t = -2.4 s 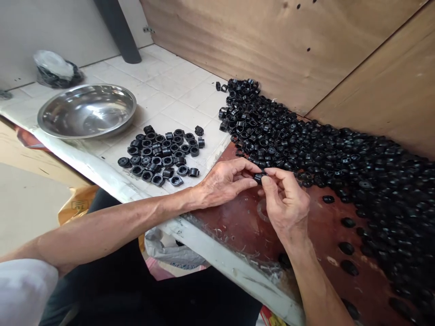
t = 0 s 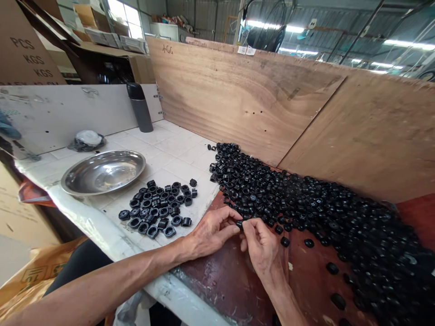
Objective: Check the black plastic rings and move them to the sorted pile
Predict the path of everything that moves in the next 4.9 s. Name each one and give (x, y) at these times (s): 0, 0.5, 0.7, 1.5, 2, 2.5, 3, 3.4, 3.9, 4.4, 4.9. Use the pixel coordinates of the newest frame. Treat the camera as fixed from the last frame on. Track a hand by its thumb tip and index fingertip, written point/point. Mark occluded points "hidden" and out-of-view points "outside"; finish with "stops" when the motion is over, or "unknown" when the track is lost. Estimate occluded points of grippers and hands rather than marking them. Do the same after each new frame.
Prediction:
black plastic ring: (239, 224) (241, 223) (239, 224) (224, 237) hidden hidden hidden hidden hidden hidden hidden
left hand: (243, 228)/(243, 221) (242, 227)/(242, 221) (243, 228)/(243, 221) (221, 241)/(231, 234) (209, 222)/(206, 223) (229, 224)/(228, 227) (241, 229)/(239, 217) (242, 229)/(242, 219) (245, 231)/(242, 224) stops
right hand: (246, 223)/(243, 230) (242, 225)/(240, 225) (244, 221)/(242, 231) (228, 231)/(226, 241) (242, 229)/(240, 218) (238, 229)/(236, 224) (243, 226)/(241, 221) (244, 227)/(244, 223) (248, 225)/(247, 218) (245, 225)/(245, 240) (249, 225)/(244, 229)

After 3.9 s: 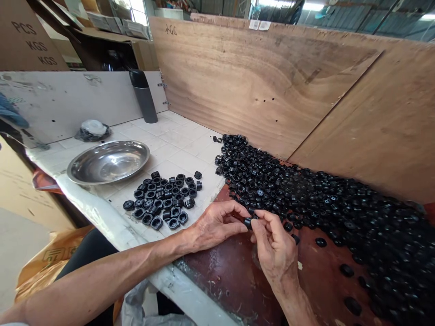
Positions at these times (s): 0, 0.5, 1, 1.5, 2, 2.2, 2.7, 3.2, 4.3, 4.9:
small pile of black plastic rings: (163, 199) (163, 199) (163, 199) (163, 199) (163, 199) (163, 199) (163, 199) (163, 199) (162, 181) (156, 175)
left hand: (252, 228)/(249, 220) (251, 229)/(251, 221) (251, 227)/(251, 219) (250, 222)/(248, 215) (248, 222)/(249, 216) (248, 221)/(249, 215) (246, 225)/(250, 218) (243, 227)/(251, 223) (175, 198)/(169, 185) (148, 178)/(151, 173)
right hand: (255, 221)/(254, 213) (252, 221)/(251, 236) (256, 221)/(250, 225) (251, 224)/(249, 218) (251, 222)/(246, 225) (250, 222)/(248, 220) (250, 217)/(246, 229) (249, 218)/(248, 231) (161, 210)/(171, 186) (143, 194)/(146, 172)

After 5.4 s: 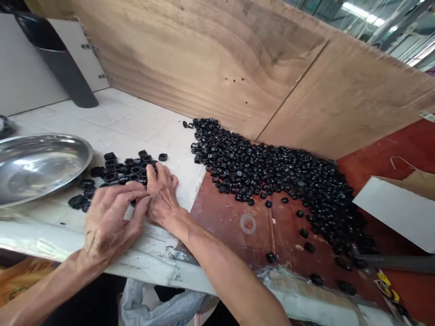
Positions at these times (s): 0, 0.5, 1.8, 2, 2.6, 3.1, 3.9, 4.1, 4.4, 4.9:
large heap of black plastic rings: (279, 172) (279, 172) (273, 165) (275, 167) (288, 178) (283, 174) (281, 180) (285, 181) (287, 188) (294, 196)
left hand: (144, 198)/(144, 192) (213, 202)/(203, 177) (220, 192)/(213, 161) (222, 194)/(215, 163) (221, 182)/(210, 159) (204, 125)/(200, 119) (222, 145)/(216, 145) (223, 151)/(218, 152) (224, 158)/(221, 159) (223, 164)/(222, 166)
right hand: (134, 183)/(148, 163) (271, 245)/(296, 230) (286, 160)/(294, 160) (284, 165)/(290, 166) (270, 171)/(275, 169) (268, 175)/(271, 171) (268, 174)/(271, 170) (268, 177)/(271, 172) (268, 182)/(271, 176) (272, 189)/(272, 178)

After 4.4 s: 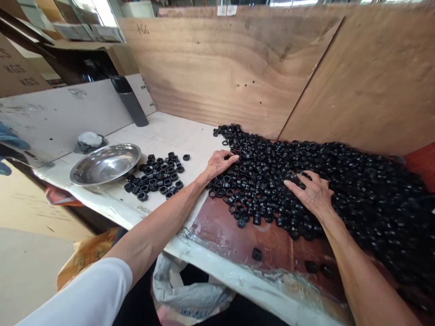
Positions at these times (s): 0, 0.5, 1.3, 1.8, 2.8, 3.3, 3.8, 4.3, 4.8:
large heap of black plastic rings: (306, 186) (312, 192) (301, 187) (293, 184) stops
black plastic ring: hidden hidden hidden hidden (223, 211) (226, 219) stops
left hand: (237, 157)/(235, 158) (235, 162)/(235, 165) (223, 156)/(227, 163) (215, 227)/(212, 205) (221, 218)/(220, 215) (226, 224)/(227, 215) (225, 222)/(226, 212) stops
right hand: (287, 182)/(292, 176) (288, 188)/(291, 177) (245, 227)/(275, 201) (248, 210)/(271, 193) (235, 220)/(236, 218) (229, 223)/(232, 223) (235, 216)/(228, 215) (230, 218)/(230, 212) (230, 221)/(228, 210)

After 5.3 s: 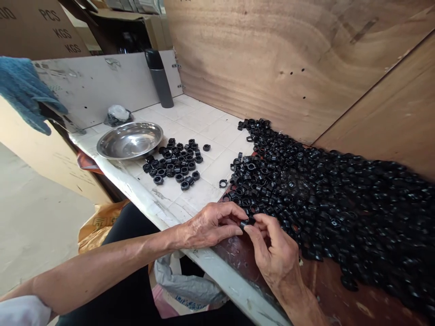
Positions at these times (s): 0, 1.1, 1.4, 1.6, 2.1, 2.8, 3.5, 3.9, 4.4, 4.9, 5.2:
black plastic ring: (245, 224) (245, 225) (244, 224) (243, 230) (244, 226) (221, 247) stops
black plastic ring: hidden hidden hidden hidden hidden (222, 207) (233, 215) (241, 220) (246, 213) (251, 216) (252, 219)
left hand: (244, 232)/(248, 221) (244, 228)/(246, 219) (242, 229)/(247, 219) (239, 234)/(250, 225) (239, 231)/(246, 220) (225, 219)/(218, 207) (234, 220)/(239, 212) (238, 227)/(243, 218) (249, 219)/(250, 208) (252, 222)/(253, 211) (254, 225)/(254, 216)
right hand: (251, 227)/(249, 226) (246, 234)/(247, 230) (247, 231)/(246, 227) (249, 227)/(249, 245) (246, 231)/(247, 226) (251, 233)/(258, 247) (258, 224)/(255, 215) (254, 224)/(249, 226) (264, 217)/(260, 210) (261, 224)/(259, 216) (258, 225)/(255, 220)

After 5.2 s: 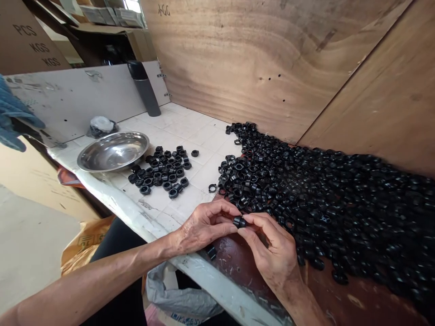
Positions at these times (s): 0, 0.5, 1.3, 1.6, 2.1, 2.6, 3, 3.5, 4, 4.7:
black plastic ring: (239, 222) (239, 222) (239, 222) (239, 223) (239, 224) (225, 239) (224, 236) (205, 237) hidden hidden
left hand: (241, 227)/(242, 218) (239, 227)/(242, 220) (238, 228)/(242, 219) (238, 229)/(243, 219) (236, 230)/(242, 221) (222, 243)/(234, 238) (224, 241)/(227, 234) (213, 242)/(214, 238) (239, 224)/(246, 226) (248, 225)/(248, 215)
right hand: (246, 227)/(243, 222) (244, 225)/(240, 227) (245, 230)/(241, 219) (244, 230)/(241, 231) (243, 232)/(242, 226) (231, 234)/(230, 239) (233, 241)/(229, 240) (250, 227)/(257, 232) (255, 230)/(250, 228) (254, 224)/(252, 215)

